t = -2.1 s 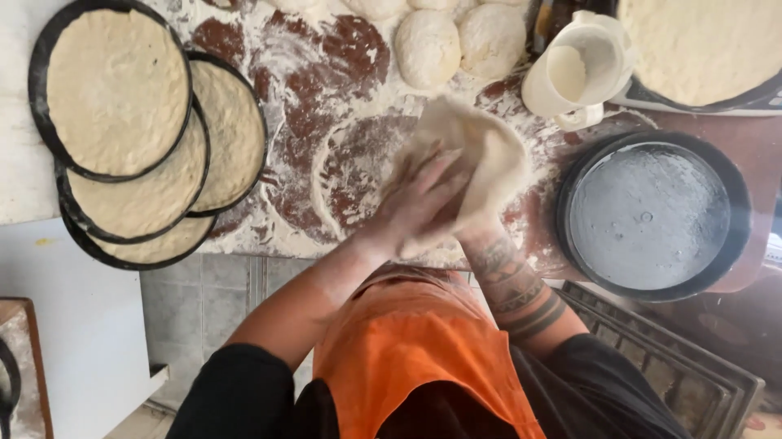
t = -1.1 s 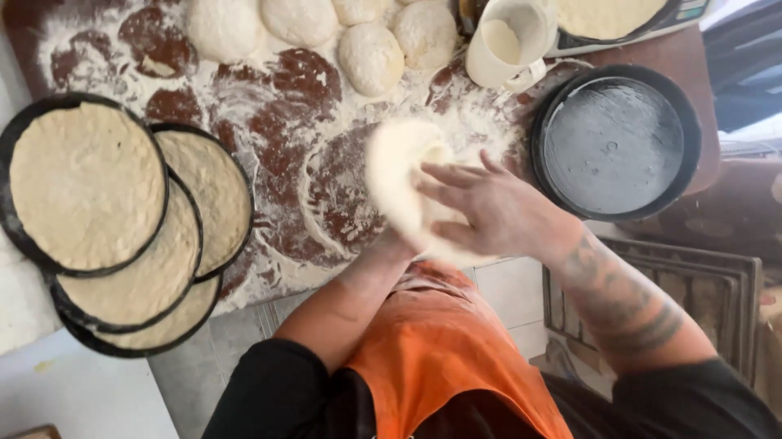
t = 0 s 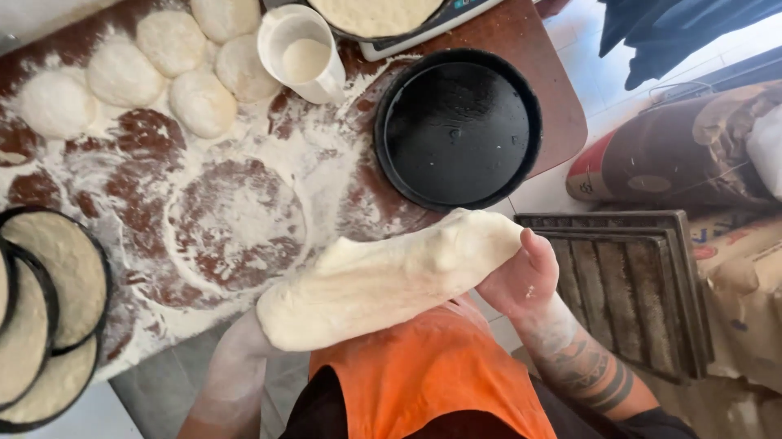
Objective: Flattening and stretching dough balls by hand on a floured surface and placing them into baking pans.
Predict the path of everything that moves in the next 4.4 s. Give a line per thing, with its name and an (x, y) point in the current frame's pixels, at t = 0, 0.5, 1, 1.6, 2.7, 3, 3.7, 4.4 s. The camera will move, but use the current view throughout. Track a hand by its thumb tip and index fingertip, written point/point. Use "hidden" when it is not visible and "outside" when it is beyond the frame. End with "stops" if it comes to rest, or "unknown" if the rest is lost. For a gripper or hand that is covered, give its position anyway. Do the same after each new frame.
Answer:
stretched pizza dough: (389, 278) (479, 115) (459, 122) (460, 106) (459, 119) (455, 126) (463, 120) (471, 127)
left hand: (383, 256)/(386, 220) (381, 165)/(399, 149) (402, 166)/(396, 169) (456, 220)/(470, 193) (457, 123)/(457, 91) (448, 124)/(437, 88) (503, 180)/(518, 147) (363, 177)/(352, 165)
right hand: (526, 229)/(474, 212) (575, 91)/(533, 89) (527, 152)/(533, 146) (478, 208)/(482, 188) (461, 109)/(471, 84) (461, 111)/(476, 79) (559, 220)/(565, 205) (522, 178)/(519, 189)

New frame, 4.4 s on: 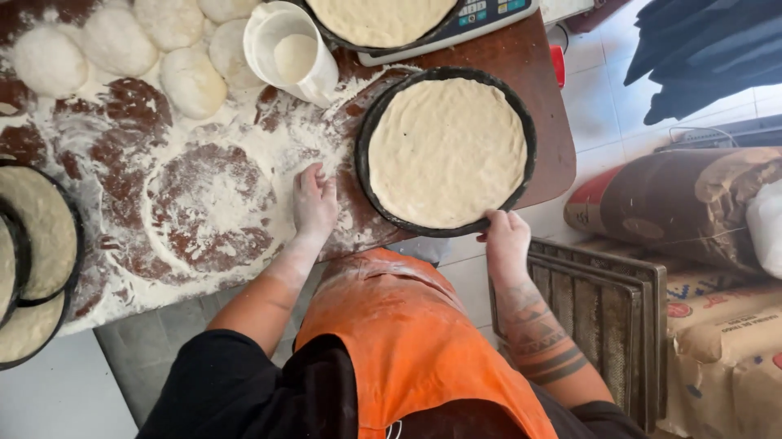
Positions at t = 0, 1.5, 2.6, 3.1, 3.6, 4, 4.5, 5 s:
stretched pizza dough: (447, 151) (532, 97) (415, 121) stops
round black baking pan: (446, 152) (534, 98) (424, 122) stops
round black baking pan: hidden (406, 202) (123, 186) stops
left hand: (336, 180)/(328, 166) (355, 241)/(342, 246) (179, 284)/(186, 278) (112, 333)/(124, 328) (109, 331)/(121, 326) (135, 320)/(145, 316) (134, 306)/(143, 303) (117, 280)/(134, 275)
right hand: (491, 211)/(486, 221) (524, 170)/(523, 180) (267, 175)/(277, 171) (248, 211)/(264, 186) (165, 265)/(150, 247) (161, 219)/(162, 193) (201, 225)/(198, 198) (151, 54)/(168, 48)

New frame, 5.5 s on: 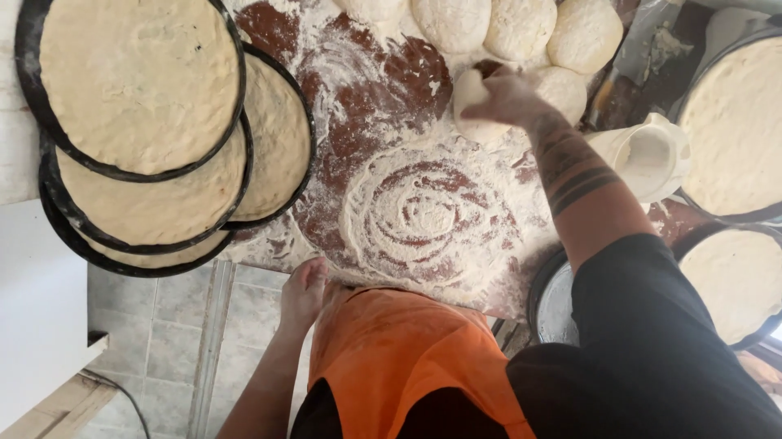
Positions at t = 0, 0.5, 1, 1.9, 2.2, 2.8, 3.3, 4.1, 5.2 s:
piece of pizza dough: (481, 105) (443, 216) (411, 216) (415, 208) (411, 207) (416, 214) (421, 211) (415, 213) (418, 247)
left hand: (322, 266)/(323, 259) (338, 249)/(336, 238) (333, 266)/(332, 257) (429, 208)/(438, 179) (418, 222)/(432, 185) (399, 288)/(413, 251) (421, 237)/(425, 198) (406, 262)/(418, 222) (392, 248)/(402, 232)
right hand: (462, 118)/(474, 103) (465, 215)/(470, 183) (384, 212)/(410, 180) (424, 202)/(427, 171) (414, 243)/(423, 204) (409, 285)/(412, 257) (426, 220)/(432, 193) (410, 263)/(424, 225) (445, 258)/(446, 242)

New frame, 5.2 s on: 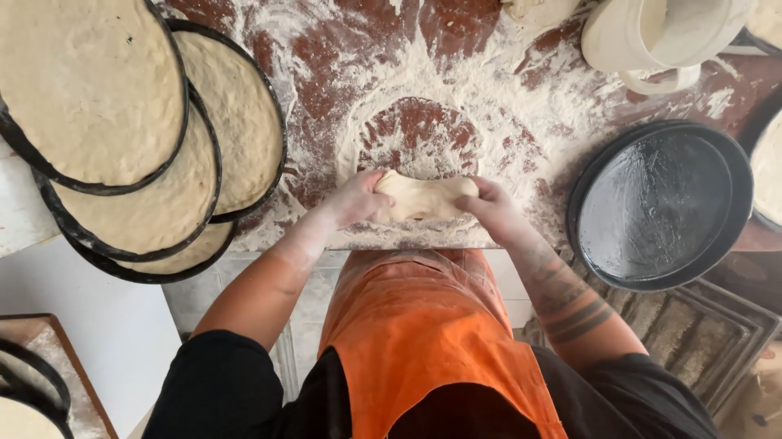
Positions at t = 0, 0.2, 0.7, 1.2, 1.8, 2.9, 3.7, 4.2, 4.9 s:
piece of pizza dough: (424, 196) (429, 165) (408, 164) (411, 166) (410, 169) (395, 170) (405, 161) (404, 168) (407, 168)
left hand: (390, 204)/(399, 184) (390, 168)/(394, 141) (387, 208)/(391, 186) (412, 173)/(408, 126) (397, 220)/(394, 180) (370, 178)/(357, 148) (421, 174)/(412, 132) (419, 218)/(418, 177) (393, 254)/(395, 212)
right hand: (450, 201)/(448, 184) (466, 170)/(471, 144) (447, 200)/(450, 185) (415, 161)/(425, 115) (423, 192)/(437, 149) (370, 168)/(361, 133) (412, 180)/(413, 132) (422, 215)/(424, 170) (428, 247)/(434, 208)

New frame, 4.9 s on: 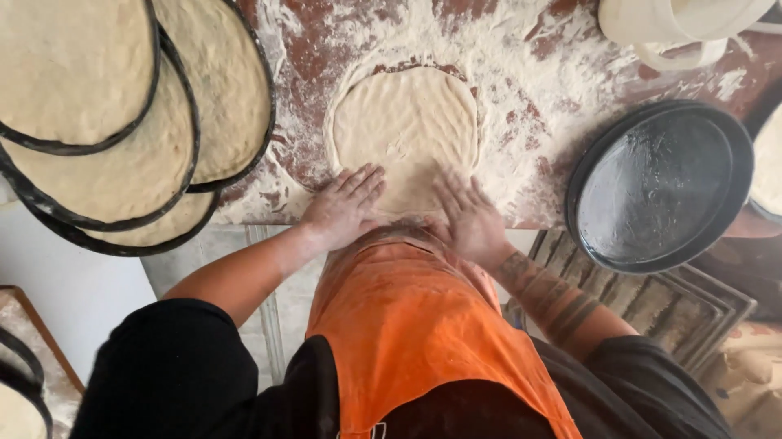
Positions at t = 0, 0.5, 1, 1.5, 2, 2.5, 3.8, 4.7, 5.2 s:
piece of pizza dough: (406, 140) (403, 137) (405, 137) (409, 134) (407, 130) (404, 145) (407, 141) (490, 176) (501, 161)
left hand: (388, 231)/(391, 187) (395, 166)/(384, 134) (407, 121)/(396, 77) (416, 132)/(416, 83) (398, 193)/(407, 146) (382, 224)/(387, 176) (389, 96)/(382, 83) (502, 285)/(505, 258) (426, 127)/(448, 130)
right hand: (425, 225)/(432, 184) (408, 138)/(435, 101) (421, 123)/(443, 75) (410, 118)/(418, 75) (401, 186)/(411, 136) (419, 224)/(427, 174) (438, 68)/(434, 62) (447, 157)/(436, 160) (450, 203)/(467, 201)

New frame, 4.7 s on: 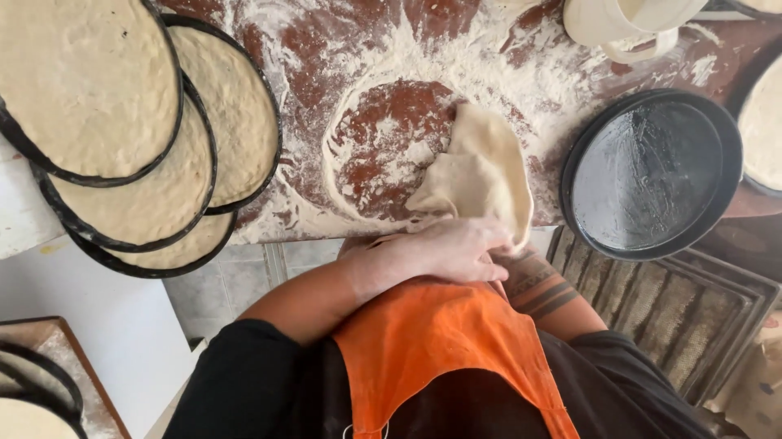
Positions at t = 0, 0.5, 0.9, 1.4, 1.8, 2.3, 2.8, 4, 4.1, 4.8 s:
piece of pizza dough: (479, 177) (483, 160) (447, 165) (570, 224) (744, 269) (670, 179) (675, 179) (658, 180) (670, 175) (668, 173)
left hand: (500, 275)/(502, 251) (414, 138)/(437, 140) (491, 144)/(492, 129) (588, 226)/(583, 199) (741, 228)/(748, 215) (566, 180)/(559, 175) (640, 177)/(639, 160) (655, 183)/(678, 157) (680, 217)/(700, 199) (632, 181)/(661, 148)
right hand: (439, 165)/(430, 169) (438, 198)/(456, 197) (496, 192)/(474, 192) (712, 241)/(651, 204) outside (742, 239)/(718, 229) (699, 225)/(711, 217) outside outside/(768, 252) (677, 186)/(716, 169)

